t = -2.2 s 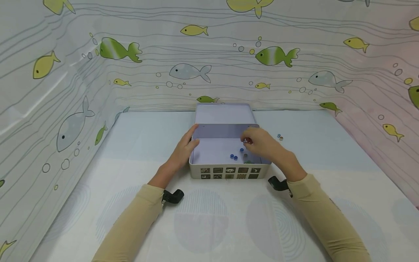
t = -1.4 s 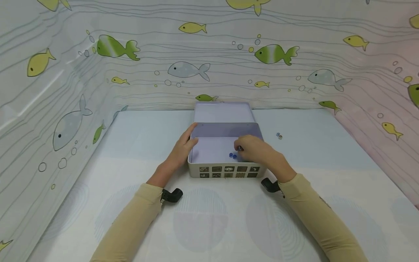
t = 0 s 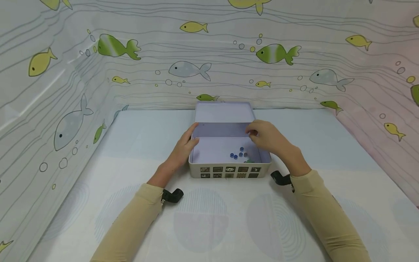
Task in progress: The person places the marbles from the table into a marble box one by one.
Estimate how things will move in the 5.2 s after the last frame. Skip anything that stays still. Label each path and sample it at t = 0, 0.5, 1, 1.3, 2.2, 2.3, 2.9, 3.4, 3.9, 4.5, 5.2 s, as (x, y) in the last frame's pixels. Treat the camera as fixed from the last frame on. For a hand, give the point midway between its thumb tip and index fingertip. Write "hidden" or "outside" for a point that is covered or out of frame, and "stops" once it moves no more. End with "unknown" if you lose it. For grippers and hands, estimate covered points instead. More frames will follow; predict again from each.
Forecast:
amber glass marble: hidden hidden hidden hidden hidden hidden hidden (271, 132) (264, 126) (248, 137) (240, 148)
right hand: (246, 134) (262, 128) (275, 131) (278, 133) (279, 140) (279, 141) (274, 138) (266, 134) (258, 128) (241, 139) (235, 152)

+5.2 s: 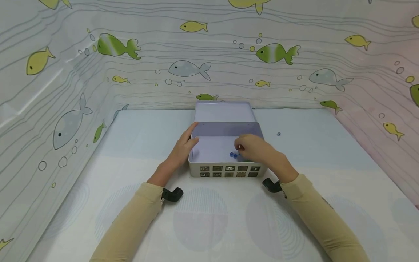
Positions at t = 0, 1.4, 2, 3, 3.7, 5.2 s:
amber glass marble: (240, 148) (236, 159) stops
right hand: (235, 151) (241, 138) (255, 126) (277, 130) (276, 135) (272, 130)

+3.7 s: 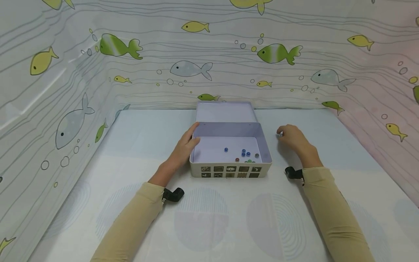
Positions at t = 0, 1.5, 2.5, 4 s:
light blue glass marble: (280, 135) (278, 129) (258, 129) (240, 148)
right hand: (278, 135) (273, 130) (252, 131) (234, 152)

